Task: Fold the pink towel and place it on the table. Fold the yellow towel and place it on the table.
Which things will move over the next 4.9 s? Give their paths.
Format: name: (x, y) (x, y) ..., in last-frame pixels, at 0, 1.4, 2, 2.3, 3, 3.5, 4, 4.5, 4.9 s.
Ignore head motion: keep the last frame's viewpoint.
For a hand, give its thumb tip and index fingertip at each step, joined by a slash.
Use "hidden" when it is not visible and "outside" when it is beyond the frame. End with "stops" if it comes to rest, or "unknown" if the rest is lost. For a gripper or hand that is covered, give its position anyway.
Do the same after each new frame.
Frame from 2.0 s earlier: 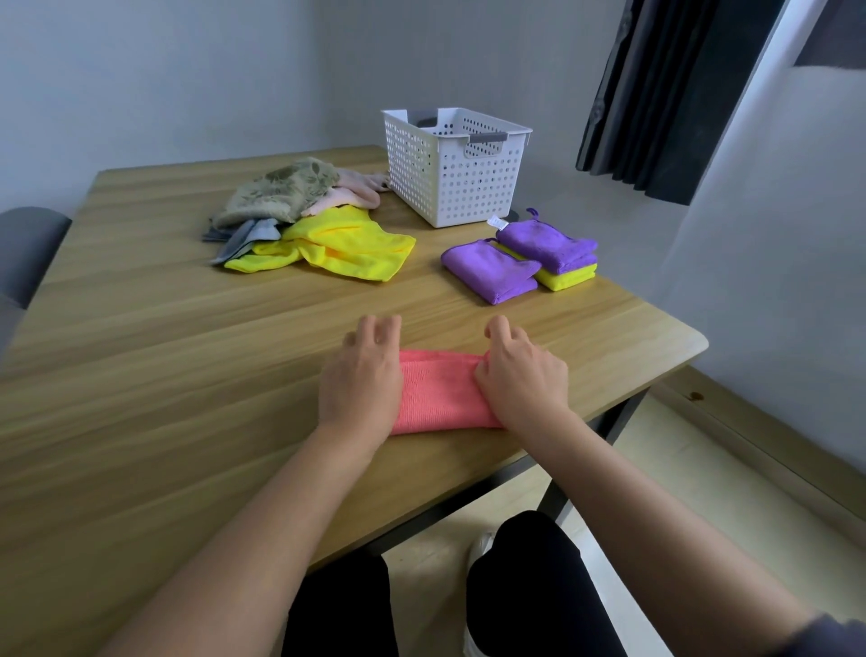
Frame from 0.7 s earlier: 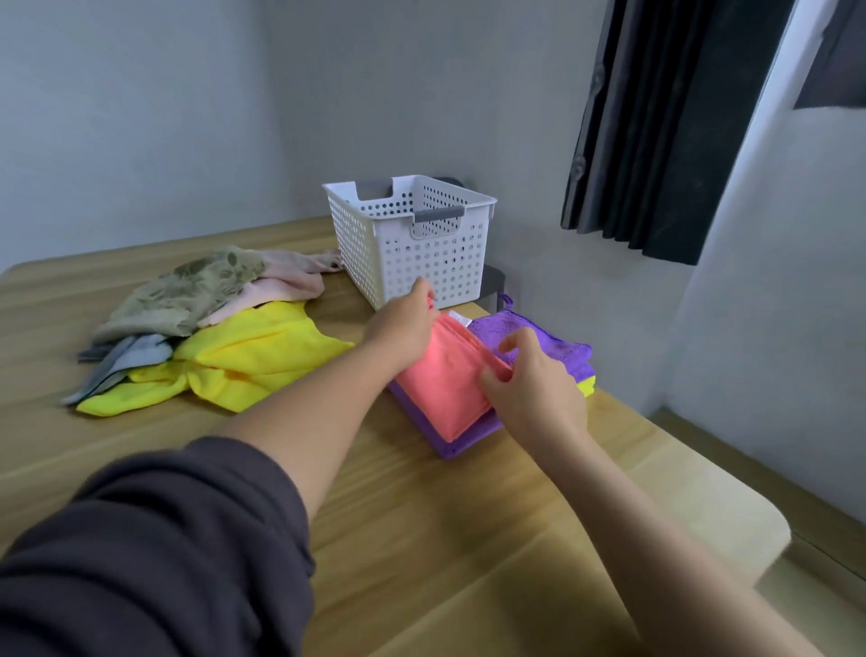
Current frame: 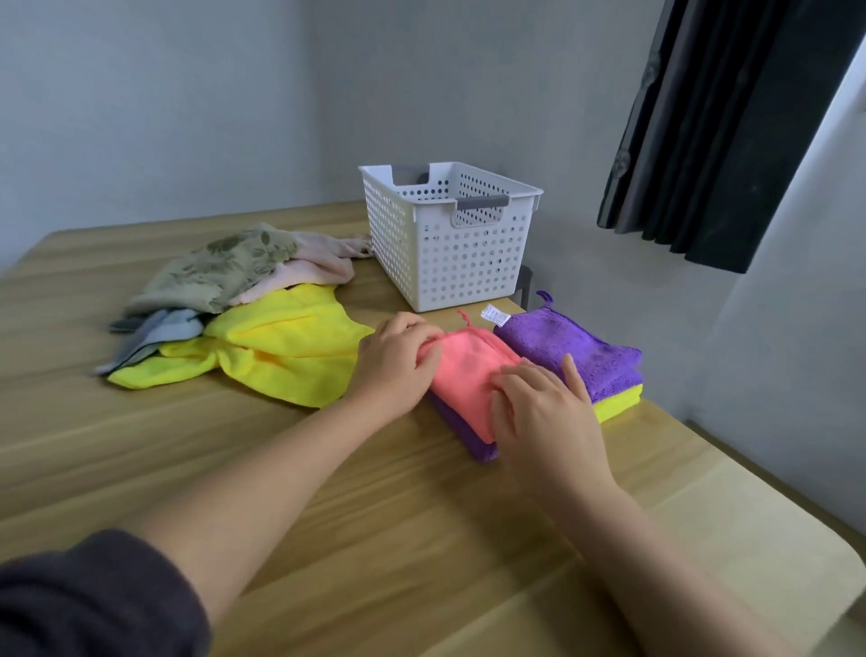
coral pink towel: (472, 375) (493, 376) stops
yellow towel: (291, 344) (286, 368) (286, 406) (276, 416) (285, 373) (133, 383) (123, 369) (253, 269) (273, 328)
left hand: (437, 346)/(441, 342) (224, 374)/(233, 379) (211, 370)/(200, 401) (161, 379)/(145, 416) outside unknown
right hand: (505, 390)/(500, 405) (259, 421)/(282, 373) (301, 389)/(302, 381) (307, 386)/(299, 394) (575, 47)/(516, 106) unknown

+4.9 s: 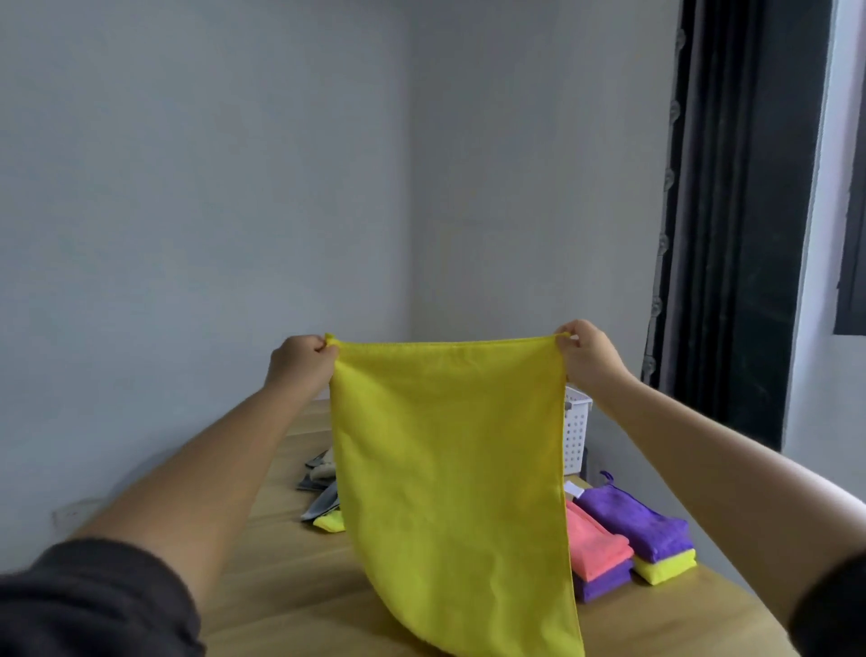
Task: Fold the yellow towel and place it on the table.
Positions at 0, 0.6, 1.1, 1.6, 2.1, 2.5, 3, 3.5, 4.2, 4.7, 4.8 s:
yellow towel: (456, 488) (434, 486) outside outside outside (438, 641) (441, 629) (448, 616) outside outside outside
left hand: (329, 343)/(327, 368) (319, 397)/(329, 408) (319, 610)/(312, 646) (325, 584)/(338, 584) (341, 589)/(346, 588) (340, 555)/(342, 557) (338, 551)/(340, 544) (341, 539)/(349, 531) (317, 550)/(314, 567) (345, 576)/(365, 570) (395, 594)/(411, 572)
right hand: (564, 335)/(554, 334) (569, 385)/(557, 385) (588, 577)/(580, 587) (548, 561)/(556, 579) (525, 587)/(524, 583) (537, 554)/(537, 554) (546, 547)/(545, 547) (558, 535)/(555, 520) (561, 547)/(561, 542) (529, 570)/(514, 561) (504, 596)/(483, 580)

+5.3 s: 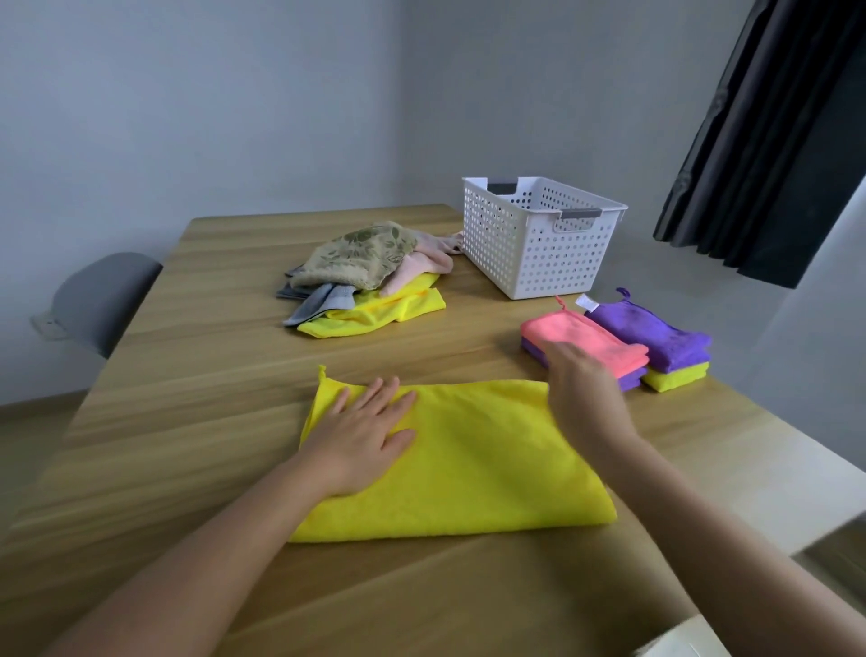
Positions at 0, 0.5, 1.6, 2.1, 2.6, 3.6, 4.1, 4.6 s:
yellow towel: (453, 458) (439, 464) (440, 614) outside (470, 553) (465, 555) (436, 509) (450, 519)
left hand: (412, 428)/(414, 386) (396, 436)/(382, 394) outside/(434, 590) outside (384, 498)/(378, 459) (380, 489)/(370, 505) (360, 436)/(339, 436) (439, 473)/(409, 426)
right hand: (558, 367)/(537, 337) (498, 406)/(507, 379) outside (651, 608)/(649, 653) (559, 434)/(565, 462) (552, 454)/(555, 482) (512, 429)/(511, 415) (471, 460)/(473, 417)

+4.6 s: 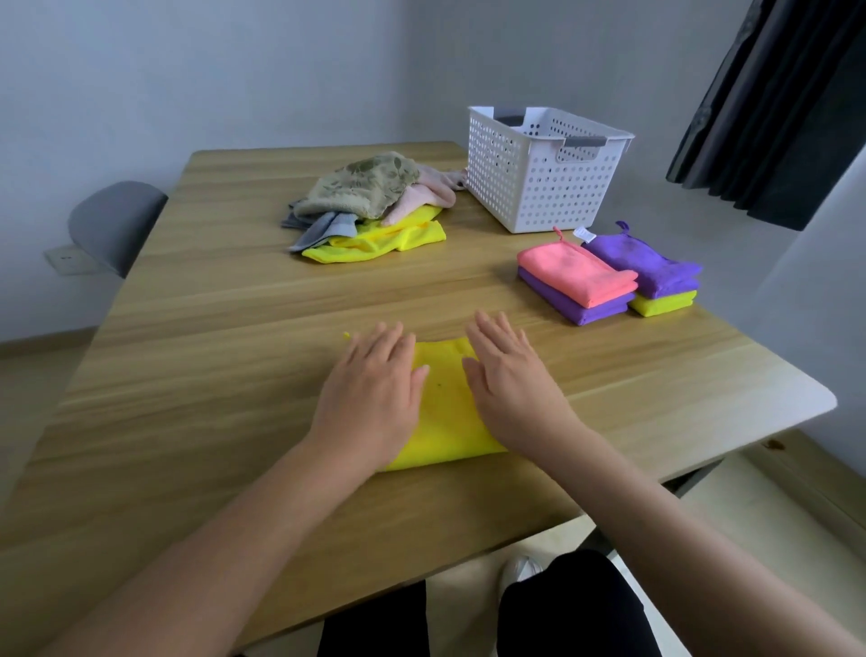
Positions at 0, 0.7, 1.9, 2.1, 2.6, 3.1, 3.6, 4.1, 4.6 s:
yellow towel: (441, 404) (441, 404) (502, 441) (510, 453) (519, 439) (505, 399) (505, 403) (513, 393) (526, 390)
left hand: (431, 365)/(406, 332) (416, 365)/(404, 309) (487, 416)/(484, 363) (497, 437)/(489, 378) (478, 467)/(477, 445) (460, 344)/(433, 360) (468, 358)/(437, 351) (516, 336)/(506, 302) (447, 289)/(429, 277)
right hand: (461, 359)/(466, 327) (469, 381)/(482, 333) (551, 532)/(530, 439) (551, 521)/(524, 472) (568, 444)/(587, 478) (561, 356)/(578, 370) (562, 371)/(552, 356) (568, 403)/(525, 369) (483, 415)/(461, 361)

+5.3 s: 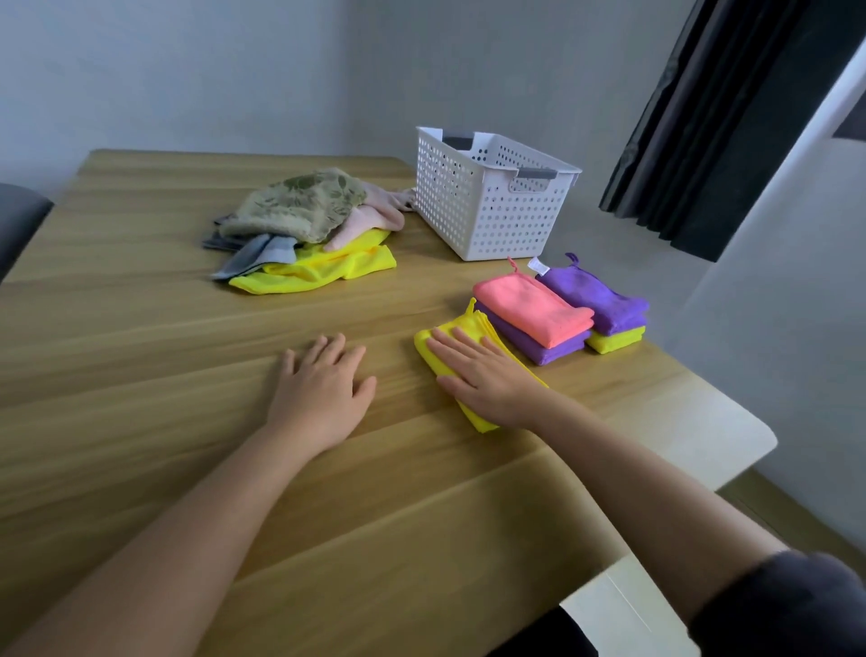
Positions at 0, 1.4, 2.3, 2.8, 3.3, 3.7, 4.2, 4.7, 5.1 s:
yellow towel: (476, 368) (485, 340) stops
yellow towel: (322, 265) (322, 265) (337, 270) (335, 330) (342, 326) (335, 329) (343, 374) (385, 382) (397, 341)
bunch of green patterned, pale pink and gray cloths: (295, 209) (295, 209) (295, 209) (295, 209) (303, 212) (281, 234) (183, 238) stops
left hand: (373, 369)/(363, 335) (321, 309)/(305, 287) (315, 305)/(318, 310) (306, 262)/(307, 248) (343, 253)/(343, 248) (279, 286)/(295, 289) (316, 355)/(317, 341) (351, 400)/(351, 399) (347, 189)/(369, 212)
right hand: (438, 374)/(426, 334) (366, 330)/(367, 311) (370, 330)/(372, 282) (375, 339)/(360, 313) (365, 341)/(359, 308) (369, 339)/(363, 310) (379, 346)/(367, 311) (412, 334)/(411, 351) (491, 259)/(478, 233)

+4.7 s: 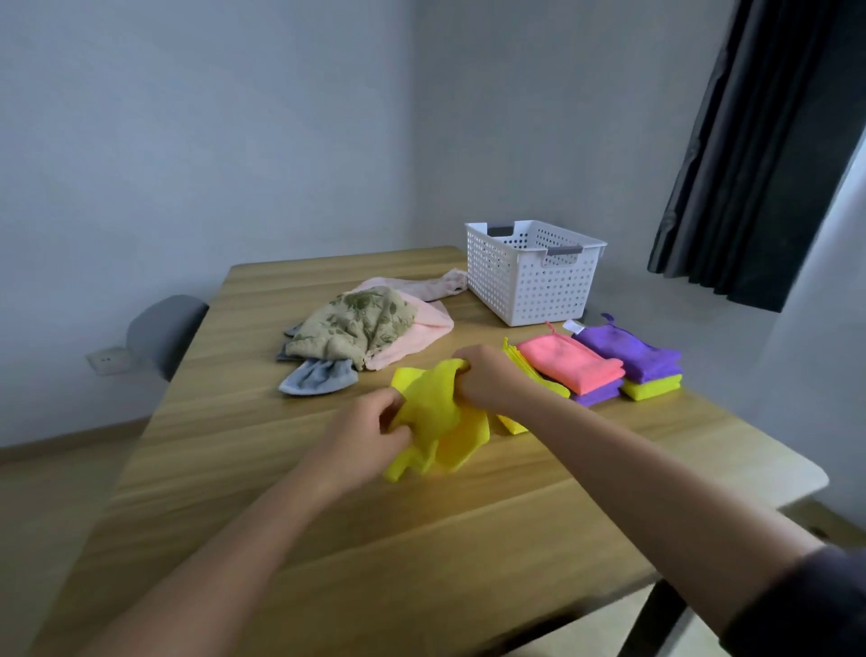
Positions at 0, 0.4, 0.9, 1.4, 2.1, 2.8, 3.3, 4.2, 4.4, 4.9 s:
yellow towel: (436, 417) (442, 382) (436, 392) (394, 357) (408, 362) (381, 300) (384, 242) (399, 444) (397, 510) (392, 493)
left hand: (409, 426)/(409, 425) (403, 283)/(416, 295) (472, 252)/(446, 263) (456, 168)/(395, 194) (445, 210)/(404, 221) (290, 147)/(285, 155) (265, 83)/(266, 100) (254, 370)/(270, 382) (271, 446)/(279, 465) (287, 423)/(294, 420)
right hand: (454, 379)/(454, 391) (502, 319)/(493, 302) (462, 322)/(467, 326) (455, 259)/(468, 247) (496, 254)/(490, 260) (499, 161)/(495, 172) (487, 100)/(484, 121) (533, 368)/(524, 380) (521, 430)/(520, 447) (469, 405)/(469, 403)

